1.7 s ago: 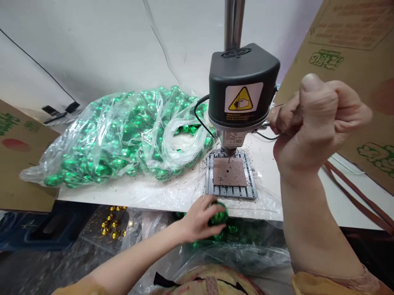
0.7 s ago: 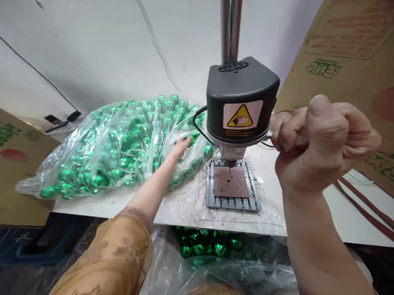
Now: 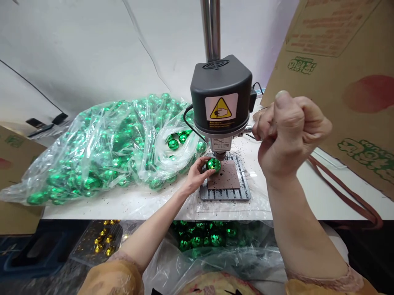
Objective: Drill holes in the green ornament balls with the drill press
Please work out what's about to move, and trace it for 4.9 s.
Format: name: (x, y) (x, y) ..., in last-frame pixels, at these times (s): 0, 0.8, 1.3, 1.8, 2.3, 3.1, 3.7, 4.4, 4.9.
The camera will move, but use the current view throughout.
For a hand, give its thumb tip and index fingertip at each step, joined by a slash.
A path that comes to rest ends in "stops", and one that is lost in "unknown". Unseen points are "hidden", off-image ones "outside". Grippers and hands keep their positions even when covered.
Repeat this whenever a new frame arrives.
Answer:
green ornament ball: (214, 166) (222, 170) (222, 171) (222, 171) (222, 170) hidden hidden hidden hidden
green ornament ball: hidden hidden hidden hidden hidden hidden (188, 148) (218, 167) (222, 171)
left hand: (215, 170)/(211, 158) (228, 177)/(221, 164) (228, 177)/(220, 164) (228, 177)/(220, 165) (228, 176)/(220, 164) (183, 143)/(180, 142) (185, 141)/(186, 140) (220, 170)/(215, 158) (227, 178)/(220, 163)
right hand: (279, 95)/(277, 133) (279, 97)/(278, 137) (273, 130)/(281, 158) (264, 146)/(279, 168) (268, 132)/(276, 160) (277, 98)/(277, 138) (277, 103)/(271, 140) (279, 103)/(276, 140) (281, 104)/(278, 140)

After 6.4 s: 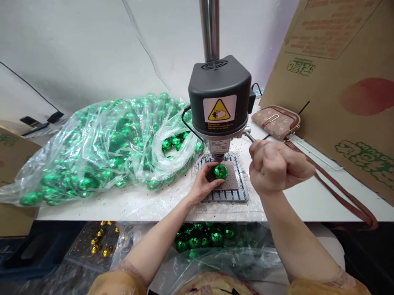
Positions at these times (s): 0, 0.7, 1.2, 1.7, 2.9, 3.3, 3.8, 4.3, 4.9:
green ornament ball: hidden hidden (180, 143) (179, 142) (216, 168) (220, 172) stops
left hand: (225, 180)/(218, 165) (207, 254)/(210, 240) (184, 148)/(184, 143) (175, 132)/(178, 135) (221, 175)/(216, 160) (225, 179)/(220, 164) stops
right hand: (263, 145)/(276, 171) (277, 98)/(274, 137) (277, 100)/(274, 140) (274, 103)/(274, 141) (278, 104)/(275, 142) (279, 103)/(275, 141) (273, 129)/(281, 160) (262, 145)/(282, 169) (268, 134)/(276, 164)

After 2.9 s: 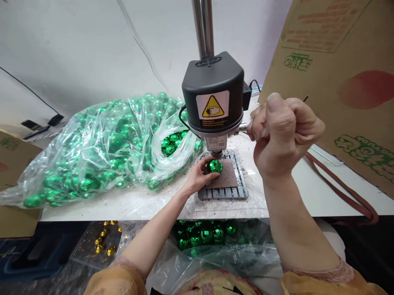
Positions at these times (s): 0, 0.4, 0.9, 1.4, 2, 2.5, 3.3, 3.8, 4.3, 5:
drill press feed lever: (246, 129) (245, 128) (245, 131) (246, 132) (245, 131) (244, 129) (243, 129) (245, 125) (257, 110) (257, 112)
green ornament ball: hidden hidden hidden hidden hidden hidden (178, 145) (205, 160) (211, 162) (218, 169)
left hand: (220, 173)/(215, 158) (224, 177)/(219, 162) (225, 178)/(218, 162) (225, 177)/(218, 162) (224, 177)/(217, 162) (212, 252)/(208, 221) (178, 143)/(177, 138) (204, 156)/(201, 151) (212, 162)/(206, 155) (223, 175)/(217, 161)
right hand: (270, 98)/(270, 138) (271, 97)/(270, 136) (267, 124)/(277, 155) (258, 141)/(278, 164) (262, 130)/(272, 160) (267, 100)/(271, 140) (269, 102)/(267, 140) (259, 79)/(270, 115) (258, 50)/(273, 95) (269, 43)/(275, 94)

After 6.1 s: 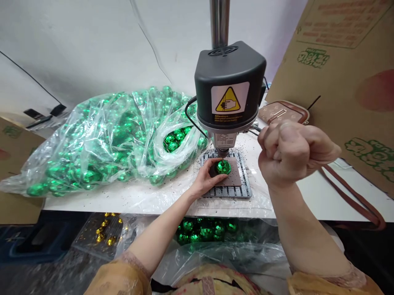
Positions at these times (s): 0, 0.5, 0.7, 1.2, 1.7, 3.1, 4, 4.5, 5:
drill press feed lever: (257, 129) (256, 131) (256, 132) (257, 133) (259, 120) (259, 124) (264, 123) (262, 123) (260, 127)
green ornament ball: (223, 168) (223, 168) (223, 168) (223, 168) (222, 205) hidden hidden hidden hidden
green ornament ball: hidden hidden hidden hidden hidden (204, 162) (219, 162) (223, 168) (223, 167)
left hand: (228, 175)/(222, 161) (228, 175)/(221, 161) (228, 176)/(222, 161) (228, 175)/(221, 161) (229, 215)/(225, 198) (206, 160)/(203, 153) (218, 161)/(213, 156) (226, 174)/(221, 161) (226, 174)/(221, 160)
right hand: (279, 127)/(293, 156) (273, 143)/(288, 163) (270, 143)/(286, 166) (267, 152)/(281, 171) (288, 75)/(289, 120) (296, 79)/(291, 123) (297, 82)/(290, 127) (298, 83)/(290, 128) (286, 120)/(292, 152)

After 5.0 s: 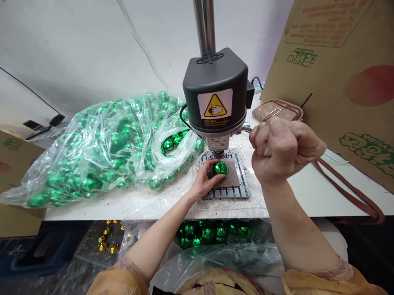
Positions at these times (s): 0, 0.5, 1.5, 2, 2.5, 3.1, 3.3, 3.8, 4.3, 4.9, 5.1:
green ornament ball: (220, 169) (221, 169) (216, 202) (223, 243) stops
green ornament ball: hidden hidden hidden hidden (175, 139) (211, 166) (215, 167) (221, 169) stops
left hand: (224, 175)/(219, 162) (224, 175)/(219, 162) (223, 209)/(214, 197) (176, 144)/(181, 138) (180, 137)/(180, 134) (211, 165)/(207, 158) (217, 168)/(211, 160) (226, 175)/(218, 162) stops
right hand: (271, 123)/(281, 152) (262, 142)/(277, 164) (270, 88)/(275, 128) (275, 90)/(275, 132) (274, 90)/(272, 130) (276, 88)/(276, 128) (277, 87)/(275, 129) (274, 101)/(278, 138) (266, 133)/(279, 159) (259, 152)/(275, 171) (264, 140)/(275, 163)

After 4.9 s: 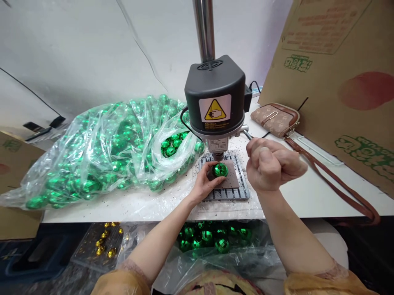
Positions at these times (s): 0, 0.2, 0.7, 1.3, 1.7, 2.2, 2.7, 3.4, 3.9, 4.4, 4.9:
drill press feed lever: (247, 135) (247, 134) (244, 129) (244, 128) (245, 130) (248, 129) (249, 128) (247, 131) (247, 134) (247, 137) (245, 128)
green ornament ball: (220, 170) (220, 171) (218, 232) hidden hidden hidden hidden hidden hidden hidden hidden
green ornament ball: hidden hidden hidden (172, 146) (191, 158) (216, 168) (218, 166) (221, 170) (221, 171) (221, 171) (217, 206)
left hand: (226, 177)/(218, 165) (226, 177)/(218, 164) (229, 240)/(221, 215) (175, 151)/(177, 144) (190, 158)/(188, 149) (219, 175)/(215, 163) (221, 172)/(212, 159) (224, 179)/(217, 165) (223, 179)/(217, 165) (224, 179)/(217, 165) (223, 215)/(218, 199)
right hand: (257, 154)/(272, 172) (261, 142)/(272, 165) (265, 88)/(270, 124) (270, 87)/(269, 124) (269, 88)/(273, 124) (271, 88)/(273, 128) (272, 87)/(274, 128) (268, 119)/(276, 150) (260, 140)/(275, 165) (255, 155)/(273, 172) (269, 85)/(273, 122)

